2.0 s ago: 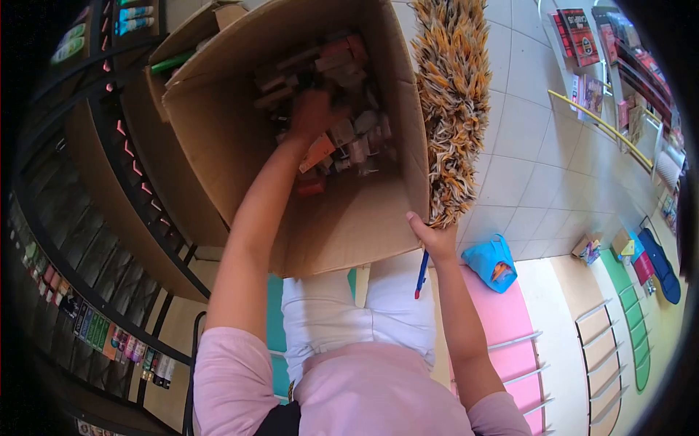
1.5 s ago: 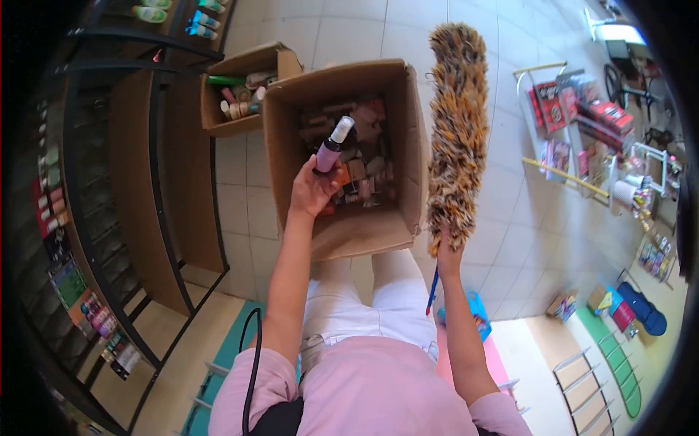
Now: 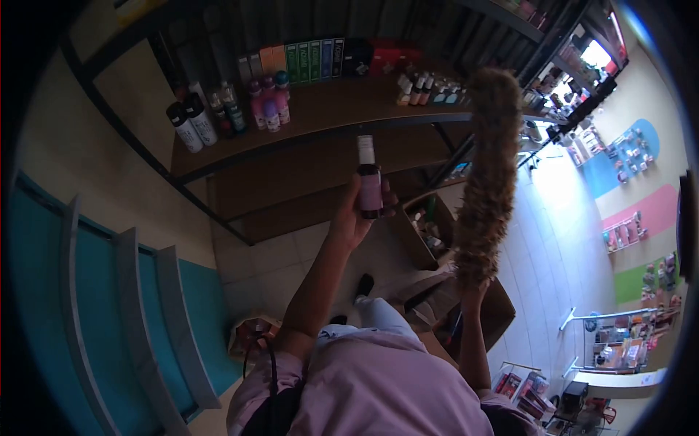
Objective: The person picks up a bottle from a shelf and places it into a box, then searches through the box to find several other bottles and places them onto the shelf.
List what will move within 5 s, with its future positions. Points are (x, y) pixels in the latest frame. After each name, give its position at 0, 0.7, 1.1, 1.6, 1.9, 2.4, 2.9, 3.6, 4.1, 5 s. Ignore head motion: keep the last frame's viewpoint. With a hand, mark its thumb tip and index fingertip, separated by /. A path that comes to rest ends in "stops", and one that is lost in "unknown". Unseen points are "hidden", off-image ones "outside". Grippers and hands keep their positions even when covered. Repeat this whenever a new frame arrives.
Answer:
brown feather duster: (487, 185) (517, 140) (500, 132) (503, 129) (533, 142) (568, 133) (560, 133) (548, 126) (549, 131) (544, 133)
purple spray bottle with white cap: (369, 182) (406, 106) (403, 85) (409, 86) (411, 87) (419, 49) (408, 56) (408, 69) (413, 72) (416, 73)
left hand: (349, 176)/(378, 169) (388, 97)/(416, 98) (414, 62)/(438, 56) (383, 76)/(400, 67) (410, 82)/(420, 77) (422, 43)/(419, 44) (409, 52)/(406, 49) (409, 66)/(408, 64) (414, 68)/(414, 67) (416, 69)/(416, 69)
right hand: (460, 271)/(468, 260) (476, 216)/(480, 209) (474, 193)/(464, 186) (469, 191)/(462, 183) (492, 200)/(487, 187) (535, 171)/(529, 157) (530, 165)/(523, 153) (522, 160)/(517, 150) (518, 167)/(517, 160) (518, 164)/(513, 160)

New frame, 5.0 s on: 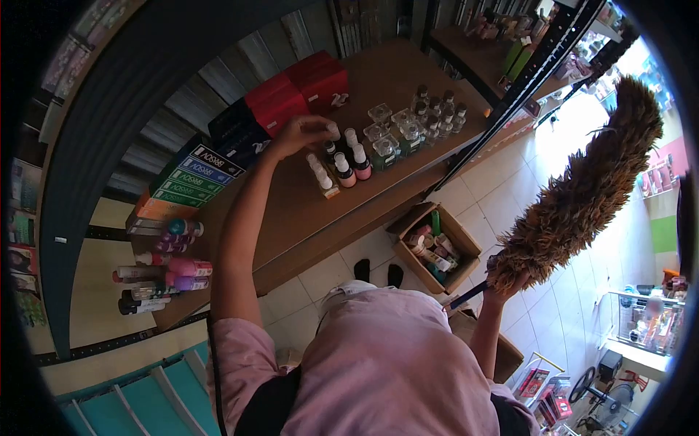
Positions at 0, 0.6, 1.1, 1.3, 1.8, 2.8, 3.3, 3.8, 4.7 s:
brown feather duster: (579, 202) (599, 195) (619, 188) (640, 178) (563, 354) outside (501, 390) (494, 394) (494, 393)
small orange box: hidden hidden hidden hidden hidden (440, 359) (440, 359) (440, 359) (456, 371)
left hand: (329, 134)/(333, 126) (300, 131)/(306, 130) outside outside outside (423, 421)/(424, 418) (441, 386)/(446, 381) (436, 368)/(450, 363) (456, 378)/(462, 369)

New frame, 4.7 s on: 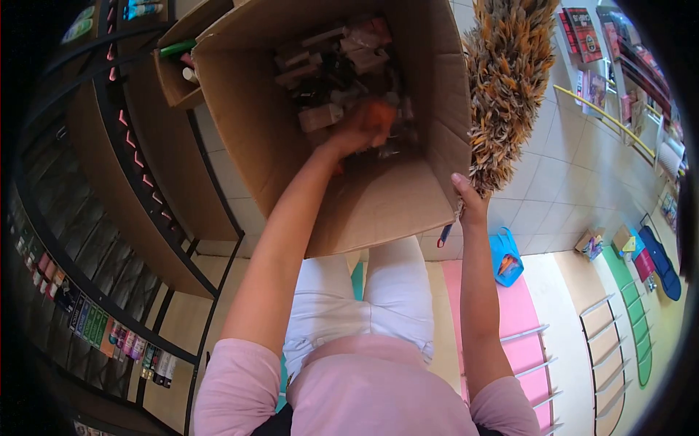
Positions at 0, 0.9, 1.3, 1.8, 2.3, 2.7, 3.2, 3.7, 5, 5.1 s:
brown feather duster: (506, 93) (512, 83) (515, 69) (524, 65) (524, 64) (523, 69) (519, 74) (524, 82) hidden (168, 37)
clear spray bottle with pink label: hidden hidden hidden hidden hidden hidden hidden hidden (139, 419) outside
small orange box: (378, 118) (372, 131) (372, 131) (372, 131) (372, 131) (372, 131) hidden hidden hidden hidden
small pale carton with QR code: (320, 117) (320, 117) (399, 118) (390, 127) stops
left hand: (386, 131)/(381, 102) (340, 109)/(332, 72) (399, 137)/(384, 105) (342, 90)/(315, 74) (358, 104)/(354, 106) (364, 95)/(351, 78) (335, 97)/(332, 83) (353, 87)/(354, 82) (117, 413)/(118, 417) (118, 431)/(110, 435)
right hand: (451, 177)/(460, 165) (452, 181)/(461, 168) (457, 181)/(466, 163) (460, 183)/(468, 167) (459, 186)/(464, 174) (457, 189)/(464, 174) (452, 189)/(463, 171) (452, 195)/(462, 177) (530, 330)/(535, 319) (483, 333)/(489, 324)

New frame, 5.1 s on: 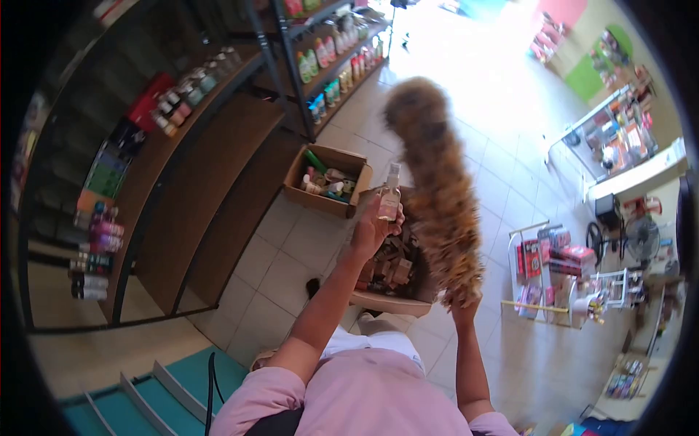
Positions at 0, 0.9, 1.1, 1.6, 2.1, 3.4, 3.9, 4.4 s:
brown feather duster: (440, 196) (203, 177) (194, 147) (278, 49) (283, 52) (274, 52) stops
clear spray bottle with pink label: (389, 198) (108, 249) (121, 231) (124, 164) (144, 136) (156, 119) stops
left hand: (377, 195)/(397, 193) (105, 255)/(119, 233) (115, 238)/(131, 221) (125, 169)/(132, 161) (147, 140)/(146, 139) (157, 126)/(158, 124) (156, 125)/(158, 123) (151, 128)/(152, 122)
right hand: (453, 290)/(454, 286) (257, 269)/(258, 257) (242, 256)/(242, 244) (280, 143)/(277, 146) (276, 127)/(276, 125) (262, 129)/(269, 127) stops

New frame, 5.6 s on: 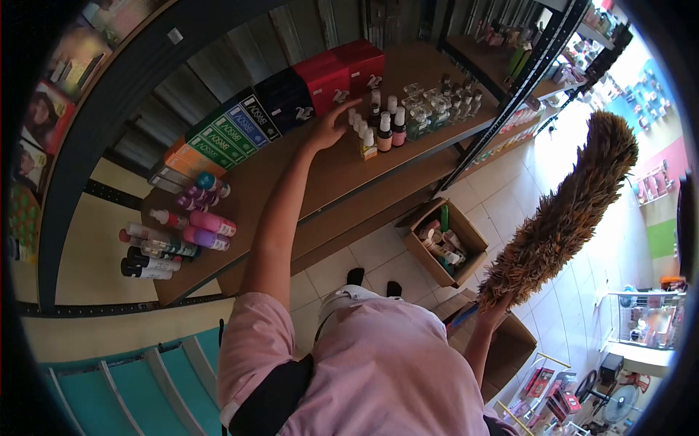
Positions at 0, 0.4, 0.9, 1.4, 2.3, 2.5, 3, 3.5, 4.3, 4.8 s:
clear spray bottle with pink label: (352, 118) (352, 118) (352, 118) (352, 118) (337, 124) (342, 149) (350, 150) stops
left hand: (346, 124)/(360, 101) (342, 126)/(359, 112) (354, 131)/(366, 117) (346, 122)/(357, 106) (330, 117)/(336, 108) (335, 140)/(341, 129) (351, 159)/(346, 137) (359, 161)/(354, 151) (344, 124)/(348, 109) (353, 121)/(358, 110)

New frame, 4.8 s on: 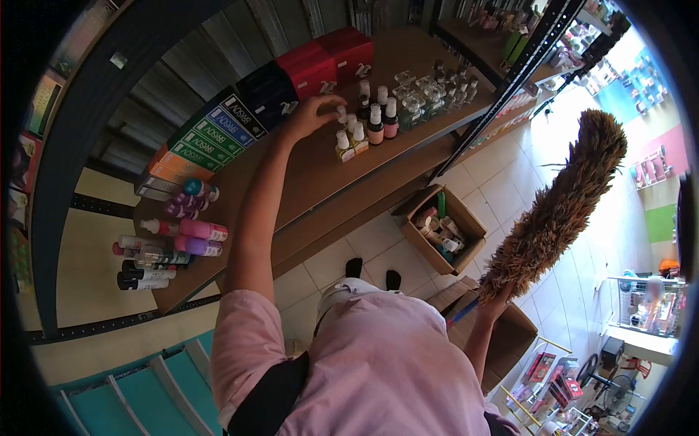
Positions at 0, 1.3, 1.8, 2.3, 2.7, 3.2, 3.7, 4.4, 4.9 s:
brown feather duster: (559, 213) (554, 206) (551, 209) (553, 214) (552, 217) (551, 215) (550, 211) (566, 235) (552, 234)
small clear yellowish spray bottle: (342, 117) (336, 133) stops
left hand: (341, 116)/(346, 103) (332, 131)/(336, 119) (341, 161)/(329, 134) (356, 158)/(341, 140) (356, 157)/(342, 138) (356, 157)/(340, 139) (358, 161)/(340, 140) (359, 163)/(333, 140) (423, 324)/(430, 314)
right hand: (501, 281)/(505, 269) (504, 279)/(502, 268) (504, 280)/(502, 268) (508, 281)/(503, 268) (510, 282)/(503, 270) (509, 281)/(500, 269) (512, 276)/(506, 266) (524, 293)/(520, 284) (520, 291)/(518, 279)

